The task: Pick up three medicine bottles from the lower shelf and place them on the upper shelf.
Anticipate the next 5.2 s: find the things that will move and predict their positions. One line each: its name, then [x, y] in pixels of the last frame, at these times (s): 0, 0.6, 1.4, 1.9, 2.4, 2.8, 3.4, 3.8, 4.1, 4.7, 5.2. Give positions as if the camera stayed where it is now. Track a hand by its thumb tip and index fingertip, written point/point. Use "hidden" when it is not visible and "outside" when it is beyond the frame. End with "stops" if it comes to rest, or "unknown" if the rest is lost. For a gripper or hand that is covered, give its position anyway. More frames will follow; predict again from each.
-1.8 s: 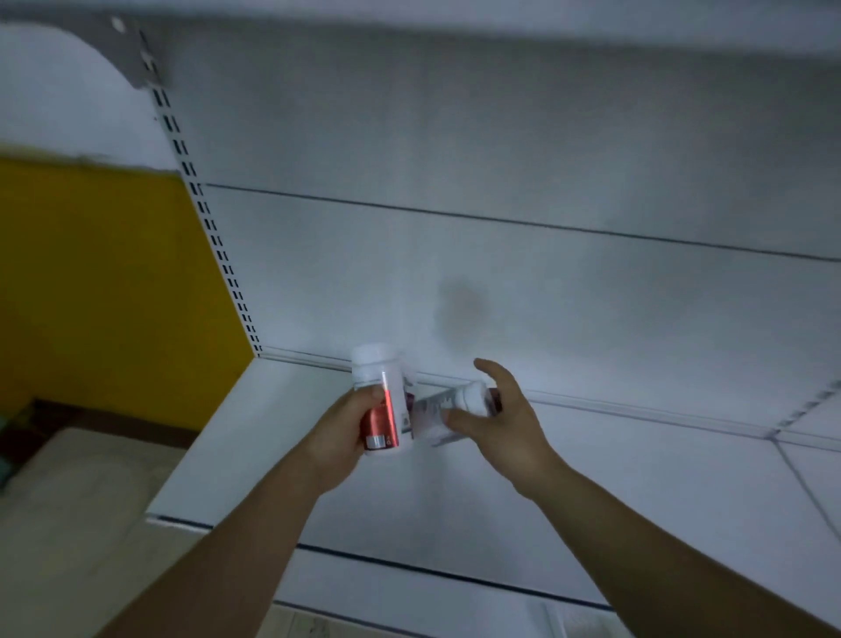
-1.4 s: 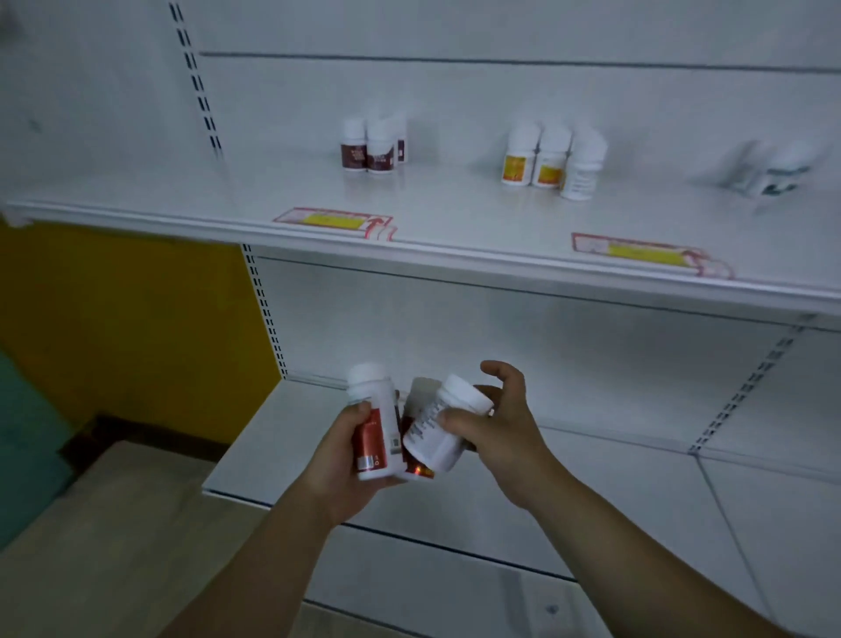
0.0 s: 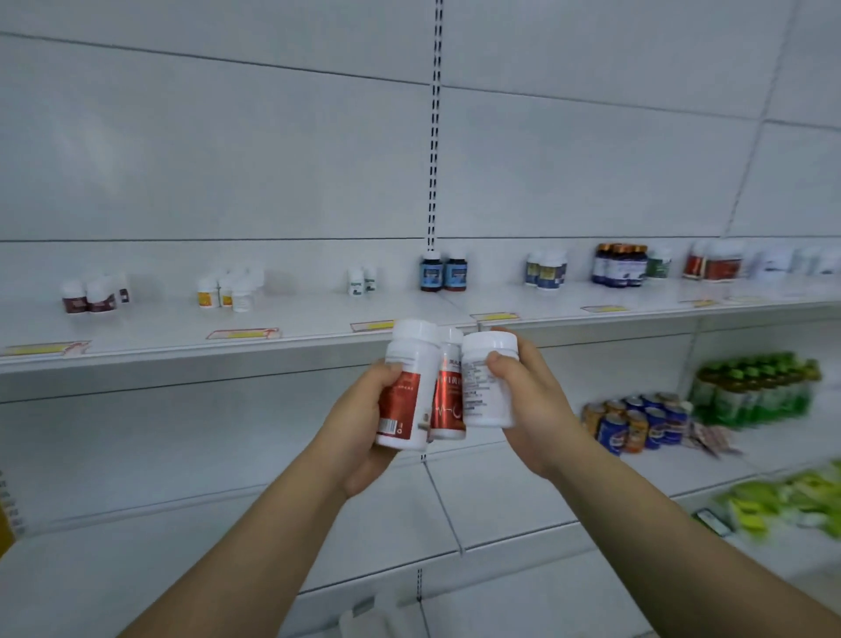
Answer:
white bottle with red label: [409, 385] [744, 343] [818, 270] [810, 261] [800, 257] [803, 256] [776, 267] [763, 269] [751, 267] [743, 265] [767, 260]
white bottle with red label: [448, 384] [777, 350] [839, 269] [816, 263] [803, 258] [793, 262] [766, 267] [756, 265] stops
wide white jar with grey print: [489, 379] [801, 358] outside [797, 273] [770, 273] [771, 266] [771, 266] [771, 266] [771, 266] [771, 266] [767, 273]
left hand: [401, 370]/[426, 370] [749, 325]/[773, 342] [831, 258]/[817, 262] [807, 252]/[803, 249] [798, 248]/[795, 246] [815, 247]/[781, 253] [778, 260]/[758, 249] [765, 281]/[745, 259] [758, 280]/[729, 257] [745, 277]/[725, 264] [769, 269]/[752, 263]
right hand: [482, 355]/[481, 329] [813, 322]/[810, 315] outside [822, 256]/[818, 244] [789, 262]/[784, 250] [790, 241]/[772, 233] [770, 264]/[761, 239] [760, 261]/[754, 241] [759, 262]/[755, 240] [759, 264]/[756, 239] [788, 258]/[776, 246]

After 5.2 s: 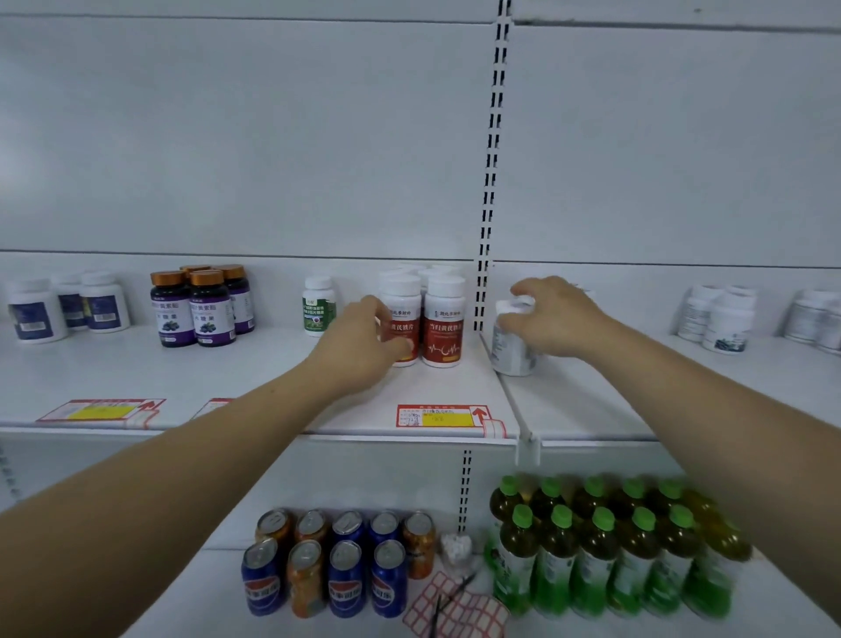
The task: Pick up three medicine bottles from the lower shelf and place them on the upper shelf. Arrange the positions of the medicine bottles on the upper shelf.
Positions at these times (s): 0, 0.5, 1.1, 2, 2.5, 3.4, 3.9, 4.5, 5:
wide white jar with grey print: [514, 338] [526, 322] [553, 315] outside outside outside outside outside hidden
left hand: [412, 338]/[392, 320] [543, 364]/[516, 325] [571, 357]/[553, 322] outside outside outside outside outside outside
right hand: [501, 316]/[511, 285] [541, 298]/[530, 287] [564, 303]/[568, 285] outside outside outside outside outside outside

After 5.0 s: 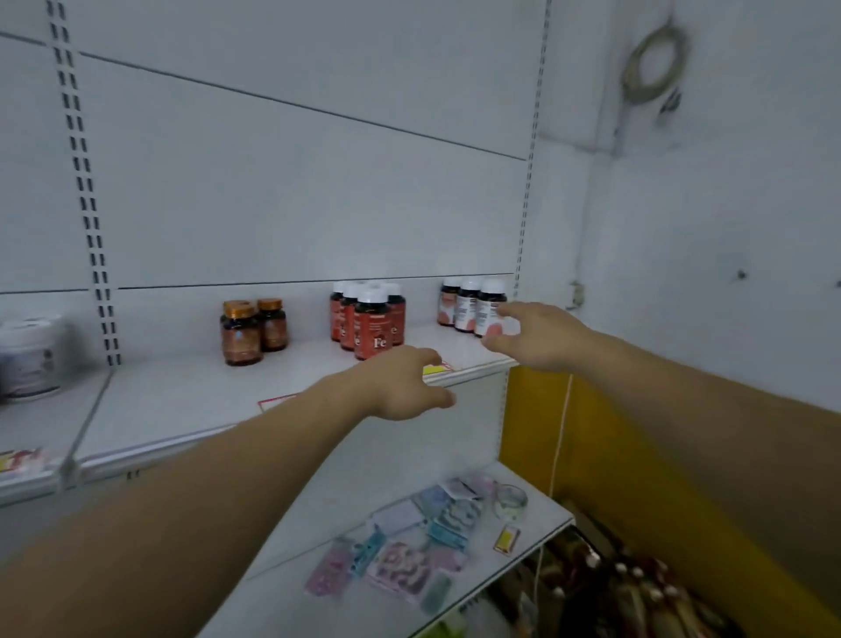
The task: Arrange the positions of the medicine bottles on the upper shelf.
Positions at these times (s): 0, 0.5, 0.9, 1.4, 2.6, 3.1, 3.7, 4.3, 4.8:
left hand: [458, 396]/[440, 362] [511, 349]/[492, 321] [494, 314]/[490, 302] [489, 287]/[468, 281] [512, 297]/[493, 278] [504, 297]/[487, 276] [508, 315]/[484, 277] [503, 316]/[486, 285] [499, 317]/[485, 292]
right hand: [479, 332]/[495, 307] [525, 302]/[535, 282] [497, 270]/[504, 257] [476, 265]/[475, 257] [490, 272]/[483, 288] [490, 283]/[482, 273] stops

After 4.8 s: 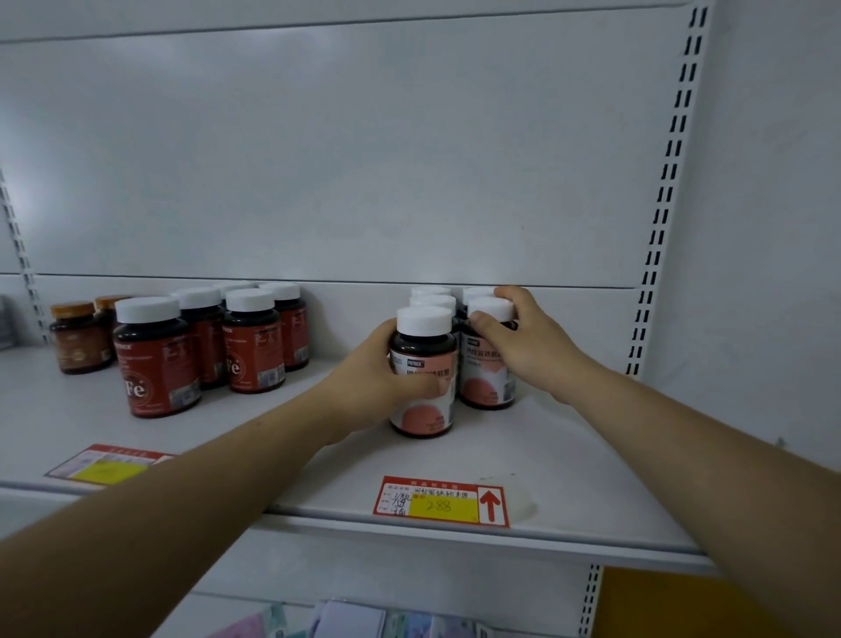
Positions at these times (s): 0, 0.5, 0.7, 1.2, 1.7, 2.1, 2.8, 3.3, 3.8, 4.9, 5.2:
dark bottle with pink and white label: [489, 353] [484, 354] [484, 354] [478, 339] stops
red Fe bottle with white cap: [156, 357] [156, 357] [156, 357] [156, 357] [168, 357] [158, 356] [173, 357] stops
left hand: [441, 388]/[432, 325] [448, 381]/[426, 320] [448, 385]/[426, 319] [310, 330]/[303, 281] [162, 340]/[163, 273] [174, 345]/[159, 296] [176, 347]/[171, 273] [179, 344]/[169, 287] [168, 319]/[173, 265] [153, 254]/[183, 250] [173, 352]/[178, 286]
right hand: [474, 307]/[491, 286] [469, 308]/[488, 288] [464, 310]/[486, 277] [371, 248]/[397, 229] [204, 301]/[259, 262] [228, 320]/[257, 288] [226, 322]/[254, 284] [231, 323]/[253, 285] [229, 311]/[260, 280] [220, 285]/[262, 264] [227, 325]/[249, 280]

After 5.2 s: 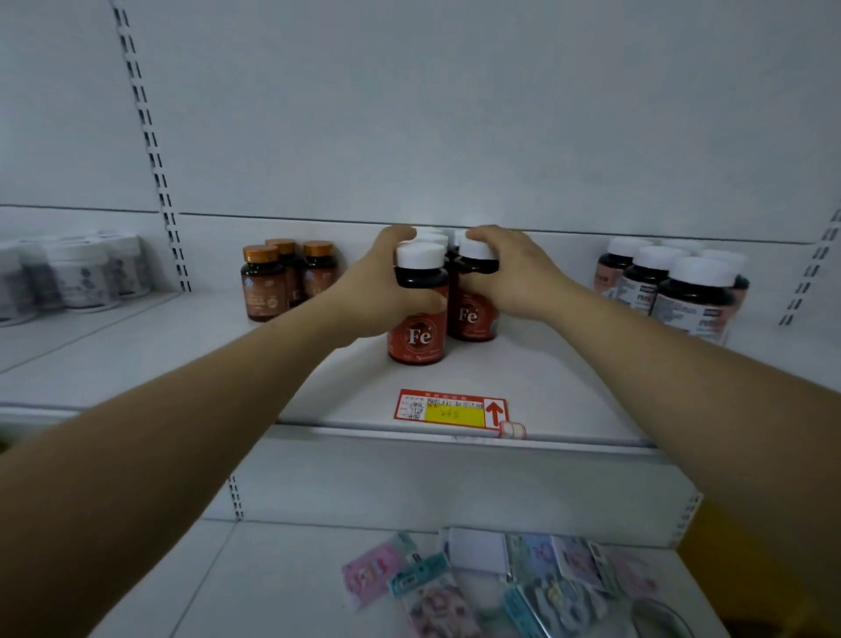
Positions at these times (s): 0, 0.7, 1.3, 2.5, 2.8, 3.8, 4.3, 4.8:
red Fe bottle with white cap: [418, 304] [422, 304] [423, 303] [454, 300] stops
red Fe bottle with white cap: [476, 291] [478, 290] [481, 289] [470, 274] [470, 274] [470, 274] hidden hidden
left hand: [441, 300]/[421, 232] [448, 314]/[420, 233] [449, 293]/[400, 213] [274, 295]/[274, 249] [282, 292]/[275, 259] [184, 295]/[189, 245] outside [1, 285]/outside
right hand: [460, 274]/[467, 228] [462, 275]/[479, 229] [462, 245]/[474, 211] [308, 270]/[320, 234] [308, 268]/[326, 236] [235, 218]/[260, 191] [54, 242]/[89, 200] [64, 273]/[97, 240]

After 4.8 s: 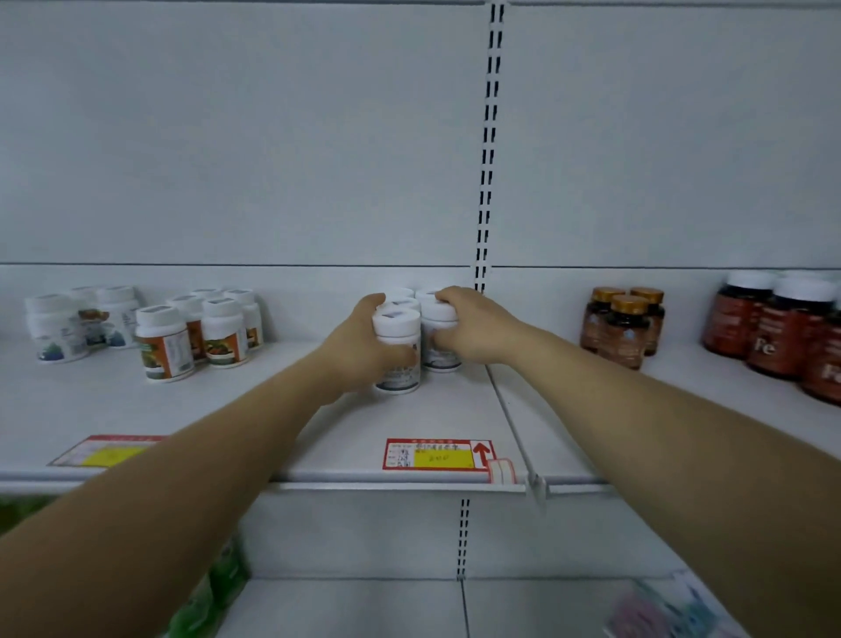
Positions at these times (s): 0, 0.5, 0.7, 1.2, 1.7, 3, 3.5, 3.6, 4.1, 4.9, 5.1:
left hand: [414, 351]/[401, 303] [421, 351]/[396, 300] [417, 350]/[395, 302] [411, 354]/[386, 294] [412, 346]/[397, 301] [395, 355]/[385, 302] [336, 342]/[320, 297] [294, 341]/[279, 294] [120, 370]/[113, 309] [173, 350]/[173, 290] [173, 357]/[169, 302]
right hand: [431, 333]/[434, 298] [419, 334]/[425, 299] [420, 336]/[425, 301] [427, 334]/[429, 290] [411, 326]/[422, 318] [438, 320]/[429, 295] [395, 277]/[399, 254] [358, 273]/[368, 249] [194, 333]/[228, 293] [220, 323]/[231, 297] [208, 325]/[228, 295]

